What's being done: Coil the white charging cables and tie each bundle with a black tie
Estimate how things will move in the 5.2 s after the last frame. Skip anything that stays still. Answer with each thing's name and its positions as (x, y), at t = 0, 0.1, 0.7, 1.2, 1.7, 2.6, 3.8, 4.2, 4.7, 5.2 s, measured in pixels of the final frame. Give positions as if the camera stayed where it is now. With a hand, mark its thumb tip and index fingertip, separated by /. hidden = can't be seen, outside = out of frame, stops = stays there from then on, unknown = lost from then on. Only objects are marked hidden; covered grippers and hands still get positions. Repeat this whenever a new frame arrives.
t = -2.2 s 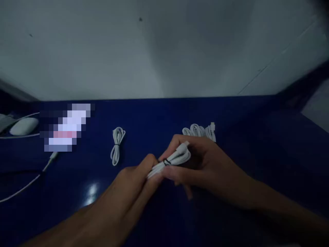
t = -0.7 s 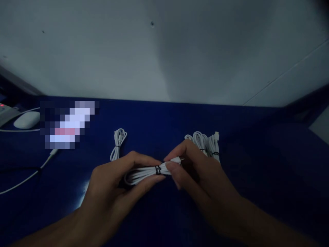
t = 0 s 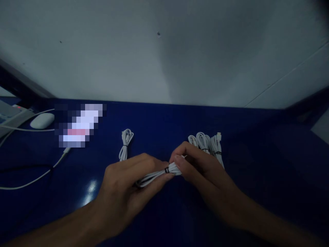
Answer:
coiled white charging cable: (163, 172) (165, 169) (160, 162) (163, 170) (164, 166) (168, 168) (171, 161) (171, 161) (180, 155) (144, 146)
left hand: (168, 176)/(172, 174) (167, 176)/(174, 173) (163, 163)/(167, 163) (173, 180)/(172, 168) (166, 172)/(170, 166) (171, 175)/(173, 165) (178, 172)/(174, 167) (180, 172)/(183, 169) (201, 233)/(197, 235) outside
right hand: (174, 156)/(173, 172) (172, 155)/(171, 170) (171, 165)/(165, 160) (173, 158)/(173, 168) (175, 153)/(176, 170) (178, 148)/(175, 168) (174, 161)/(176, 162) (172, 159)/(171, 156) (173, 143)/(177, 150) (128, 137)/(143, 130)

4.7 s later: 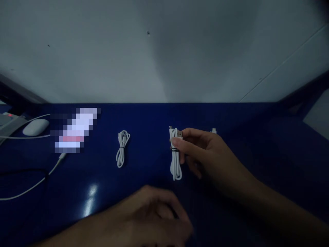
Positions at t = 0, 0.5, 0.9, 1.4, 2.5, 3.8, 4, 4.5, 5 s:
coiled white charging cable: (175, 154) (140, 147) (202, 135) (202, 148) (203, 144) stops
coiled white charging cable: (122, 148) (122, 148) (122, 148) (122, 148) (154, 146) (158, 160) (160, 162) (164, 160) (163, 155)
black twist tie: (122, 147) (122, 147) (122, 147) (122, 147) hidden hidden hidden hidden (167, 154)
left hand: (198, 230)/(195, 232) outside outside outside (161, 144)/(160, 136) (165, 152)/(169, 153) (172, 165)/(174, 160) (173, 170)/(168, 161) (168, 158)/(169, 145)
right hand: (168, 142)/(172, 148) (123, 139)/(139, 131) (179, 121)/(188, 121) (194, 135)/(199, 130) (167, 166)/(166, 169) (159, 161)/(164, 177) (161, 170)/(167, 183) (169, 163)/(177, 180) (176, 156)/(181, 175)

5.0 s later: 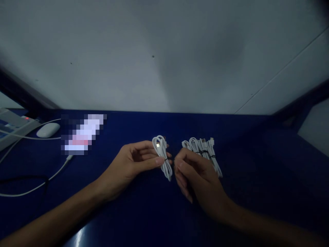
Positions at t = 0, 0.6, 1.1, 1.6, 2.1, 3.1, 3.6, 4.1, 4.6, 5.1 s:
coiled white charging cable: (163, 158) (166, 157) (165, 156) (166, 158) (165, 153) (171, 155) (166, 155) (165, 153) (166, 155) (167, 155)
left hand: (167, 160)/(169, 149) (167, 158)/(173, 149) (166, 157)/(172, 144) (165, 162)/(170, 142) (167, 158)/(170, 140) (170, 160)/(173, 143) (169, 164)/(172, 159) stops
right hand: (175, 159)/(179, 177) (175, 164)/(175, 167) (168, 165)/(170, 167) (168, 167)/(170, 170) (167, 163)/(168, 171) (175, 164)/(173, 166) (172, 160)/(172, 165) (174, 156)/(173, 164) (177, 159)/(171, 161) (175, 159)/(171, 168)

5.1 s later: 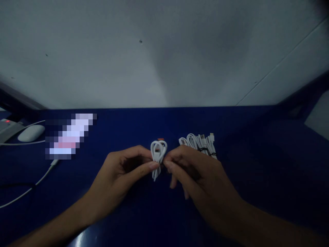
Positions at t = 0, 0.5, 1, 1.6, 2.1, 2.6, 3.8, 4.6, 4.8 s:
coiled white charging cable: (158, 159) (158, 158) (156, 159) (156, 158) (157, 159) (153, 157) (155, 155) (155, 155) (153, 153)
left hand: (160, 166)/(162, 166) (158, 164)/(162, 162) (160, 163)/(159, 168) (160, 163)/(160, 165) (160, 164)/(161, 165) (157, 158)/(163, 159) (159, 162)/(155, 161) (161, 164)/(160, 162) (158, 161)/(159, 159)
right hand: (168, 162)/(164, 173) (162, 160)/(172, 180) (169, 166)/(167, 170) (167, 169)/(163, 166) (167, 159)/(169, 177) (166, 159)/(174, 182) (170, 164)/(165, 163) (163, 170)/(165, 185) (160, 171)/(163, 184)

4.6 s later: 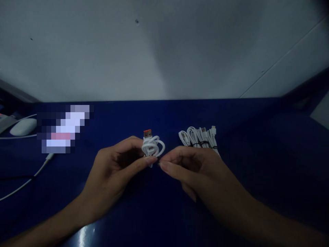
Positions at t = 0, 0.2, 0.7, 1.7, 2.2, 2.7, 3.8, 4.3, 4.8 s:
coiled white charging cable: (152, 149) (150, 147) (146, 143) (152, 153) (153, 158) (152, 163) (147, 160) (145, 154) (125, 136)
black twist tie: (158, 161) (156, 163) (157, 163) (160, 164) (163, 171) (160, 175) (156, 168) (154, 164) hidden
left hand: (158, 158)/(158, 157) (155, 155)/(156, 153) (154, 150)/(154, 150) (154, 159)/(161, 156) (156, 163)/(161, 161) (155, 166)/(160, 164) (155, 161)/(158, 166) (151, 154)/(155, 160) (137, 136)/(137, 137)
right hand: (160, 165)/(162, 179) (158, 166)/(161, 179) (156, 164)/(163, 179) (165, 162)/(166, 168) (169, 162)/(170, 168) (163, 164)/(162, 169) (172, 153)/(166, 161) (178, 148)/(168, 157) (194, 124)/(186, 134)

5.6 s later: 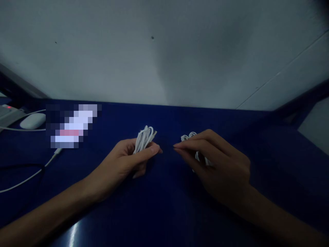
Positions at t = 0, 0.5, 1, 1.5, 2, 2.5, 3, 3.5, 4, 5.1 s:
coiled white charging cable: (144, 141) (143, 139) (143, 144) (143, 142) (148, 143) (150, 144) (164, 155) (165, 161) (163, 167) (170, 160)
left hand: (159, 147)/(160, 155) (162, 151)/(157, 147) (148, 132)/(160, 142) (141, 128)/(155, 138) (143, 134)/(159, 140) (145, 133)/(161, 142) (166, 150)/(176, 143) (171, 167)/(168, 147) (171, 170)/(160, 168) (163, 150)/(172, 145)
right hand: (179, 147)/(175, 151) (177, 152)/(173, 156) (179, 149)/(179, 154) (172, 154)/(179, 161) (183, 146)/(178, 144) (176, 159)/(164, 154) (181, 152)/(173, 150) (173, 157)/(179, 153) (170, 162)/(168, 160) (177, 148)/(174, 155)

